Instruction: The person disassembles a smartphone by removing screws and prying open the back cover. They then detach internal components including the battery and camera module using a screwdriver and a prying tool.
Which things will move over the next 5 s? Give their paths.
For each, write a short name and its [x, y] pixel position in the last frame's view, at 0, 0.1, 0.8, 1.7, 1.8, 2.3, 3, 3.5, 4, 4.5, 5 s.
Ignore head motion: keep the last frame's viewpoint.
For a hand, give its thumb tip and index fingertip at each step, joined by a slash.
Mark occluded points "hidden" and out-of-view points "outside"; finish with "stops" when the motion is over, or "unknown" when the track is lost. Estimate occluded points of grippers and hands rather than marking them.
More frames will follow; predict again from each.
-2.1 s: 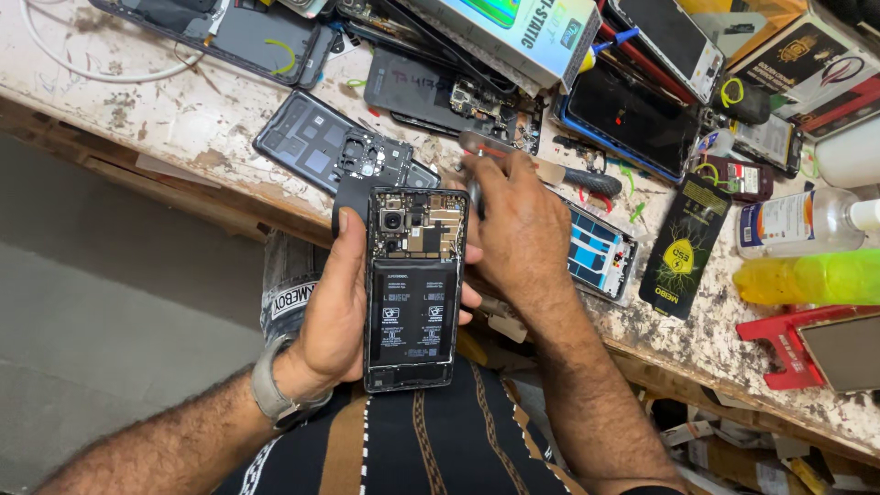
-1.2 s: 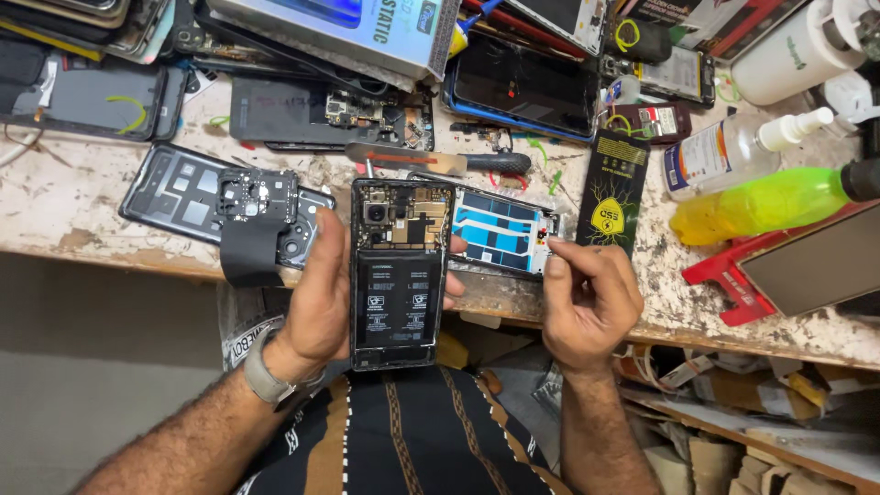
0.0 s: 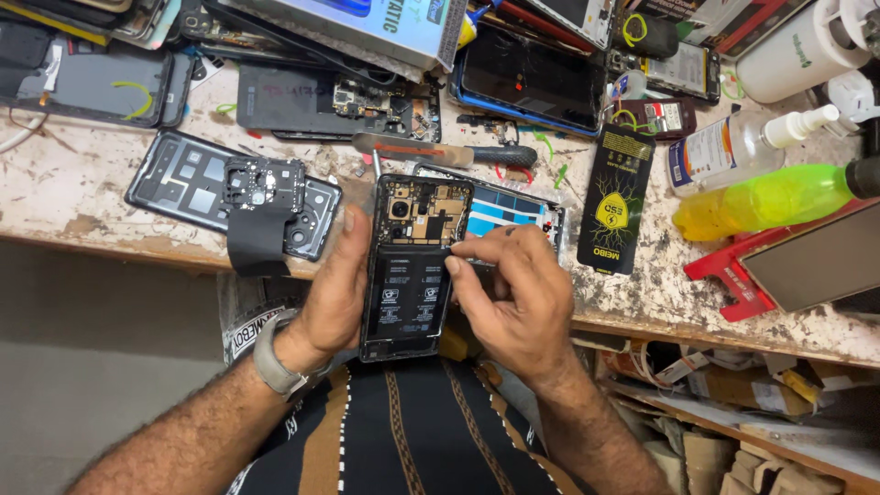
opened smartphone with exposed battery and circuit board: [413, 269] [414, 270] [415, 276] [396, 267] [397, 265] [398, 266] [397, 265] [396, 266] [391, 265] [362, 277] [352, 262]
left hand: [351, 208]/[439, 222] [354, 211]/[436, 223] [369, 234]/[449, 246] [314, 200]/[433, 202] [314, 195]/[436, 203] [308, 193]/[435, 200] [311, 194]/[436, 205] [308, 191]/[435, 201] [299, 187]/[425, 187] [232, 243]/[387, 229] [202, 236]/[375, 198]
right hand: [455, 268]/[464, 250] [452, 261]/[460, 245] [456, 266]/[465, 259] [555, 268]/[566, 270] [553, 267]/[562, 268] [544, 264]/[555, 263] stops

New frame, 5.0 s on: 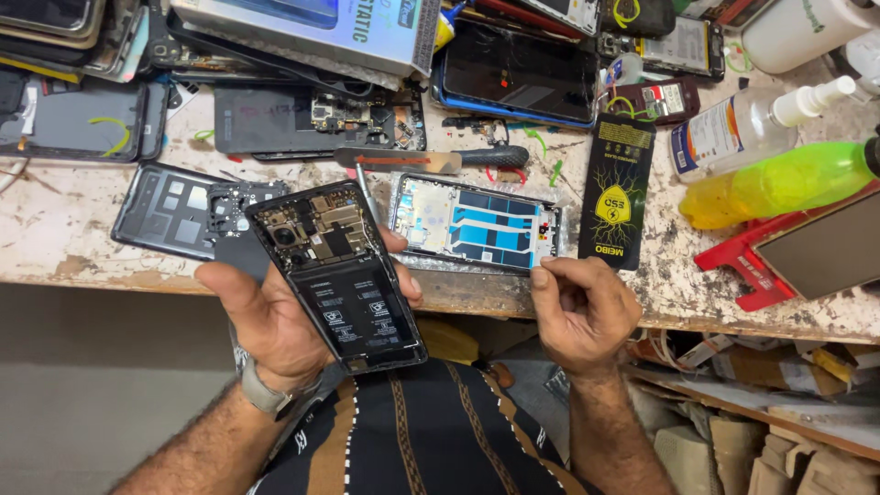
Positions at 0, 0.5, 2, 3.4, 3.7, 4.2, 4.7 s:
opened smartphone with exposed battery and circuit board: [340, 278] [335, 274] [327, 281] [357, 281] [356, 285] [365, 284] [368, 285]
left hand: [184, 267]/[359, 210] [189, 265]/[346, 214] [315, 234]/[344, 215] [359, 246]/[379, 202] [359, 248]/[380, 208] [367, 251]/[381, 200] [375, 253]/[383, 203]

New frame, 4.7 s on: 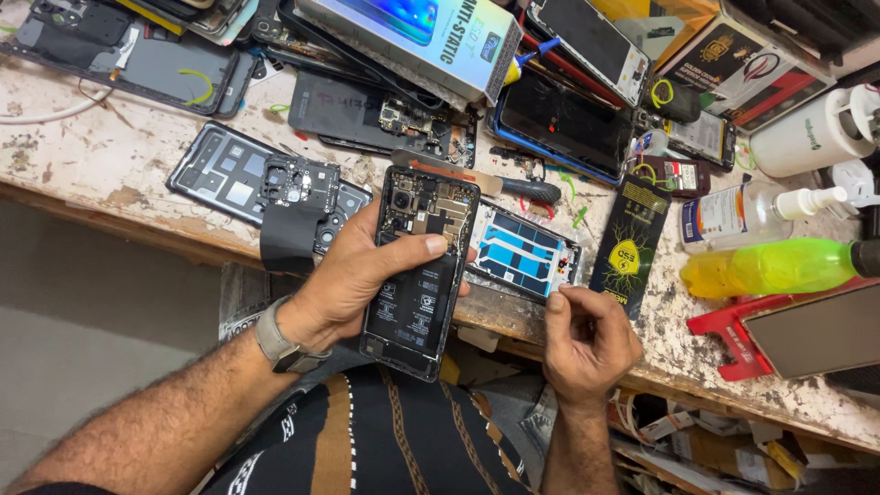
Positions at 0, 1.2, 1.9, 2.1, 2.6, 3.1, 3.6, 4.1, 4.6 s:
opened smartphone with exposed battery and circuit board: [419, 272] [415, 279] [421, 278] [420, 274] [420, 272] [430, 273] [431, 281] [432, 281] [438, 277]
left hand: [437, 243]/[445, 204] [425, 235]/[444, 197] [438, 243]/[442, 203] [434, 241]/[442, 201] [438, 244]/[443, 201] [443, 251]/[451, 200] [451, 258]/[450, 200] stops

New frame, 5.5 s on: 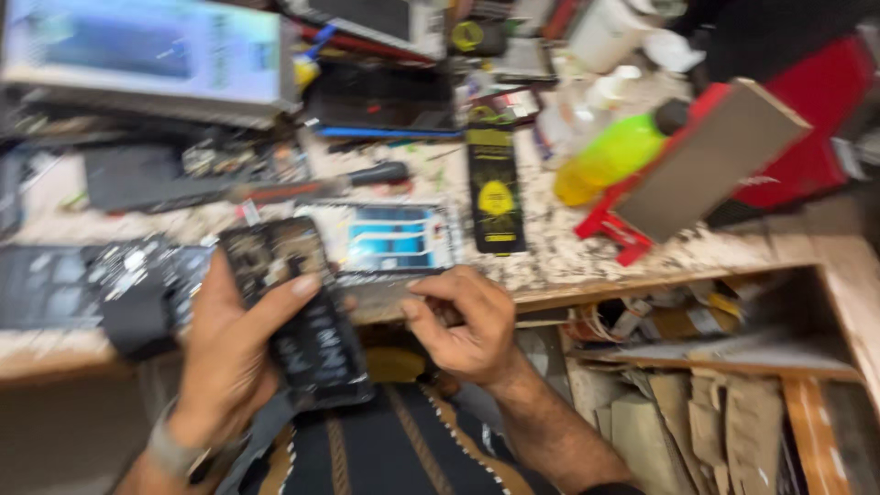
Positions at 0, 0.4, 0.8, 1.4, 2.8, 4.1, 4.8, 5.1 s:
opened smartphone with exposed battery and circuit board: [298, 313] [287, 313] [283, 311] [282, 309] [280, 314] [322, 315] [322, 312] [308, 323]
left hand: [307, 282]/[284, 230] [287, 279]/[264, 223] [278, 288]/[264, 238] [276, 294]/[255, 236] [278, 293]/[245, 233] [331, 325]/[309, 268] [329, 322]/[308, 268] [323, 321]/[302, 254]
right hand: [407, 302]/[418, 287] [344, 401]/[340, 352] [342, 384]/[340, 350] [340, 378]/[341, 341] [332, 385]/[338, 333] [355, 295]/[353, 246] [350, 284]/[347, 253] [359, 283]/[353, 240]

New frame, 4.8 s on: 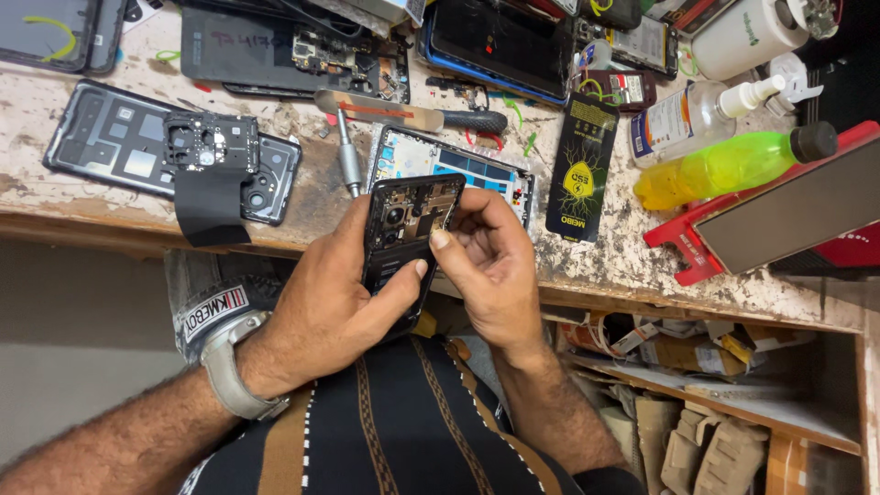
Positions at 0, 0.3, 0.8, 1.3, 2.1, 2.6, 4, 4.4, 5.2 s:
opened smartphone with exposed battery and circuit board: [408, 256] [397, 263] [393, 242] [392, 239] [387, 240] stops
left hand: [419, 269]/[410, 206] [415, 266]/[410, 191] [411, 246]/[410, 173] [409, 242]/[409, 169] [405, 240]/[404, 171] [398, 226]/[393, 161] [404, 235]/[405, 171] [403, 231]/[402, 171] [413, 232]/[413, 170]
right hand: [440, 235]/[446, 203] [451, 237]/[458, 192] [424, 267]/[432, 226] [436, 263]/[439, 208] [453, 277]/[457, 211] [451, 274]/[460, 209] [417, 282]/[423, 222] [450, 277]/[452, 207] [454, 170]/[456, 150]

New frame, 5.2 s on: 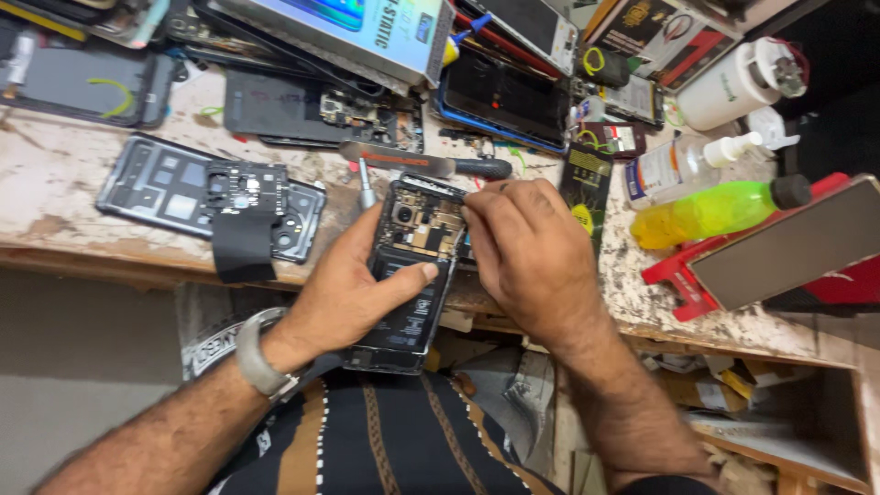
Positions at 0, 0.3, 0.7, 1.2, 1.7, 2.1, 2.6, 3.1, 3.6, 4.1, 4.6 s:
right hand: [470, 216]/[473, 199] [477, 216]/[483, 201] [488, 206]/[497, 201] [533, 202]/[536, 208] [564, 177]/[573, 164] [450, 202]/[456, 184] [453, 206]/[461, 197] [609, 165]/[610, 179] [469, 198]/[470, 180] [428, 198]/[433, 197] [441, 205]/[436, 195]

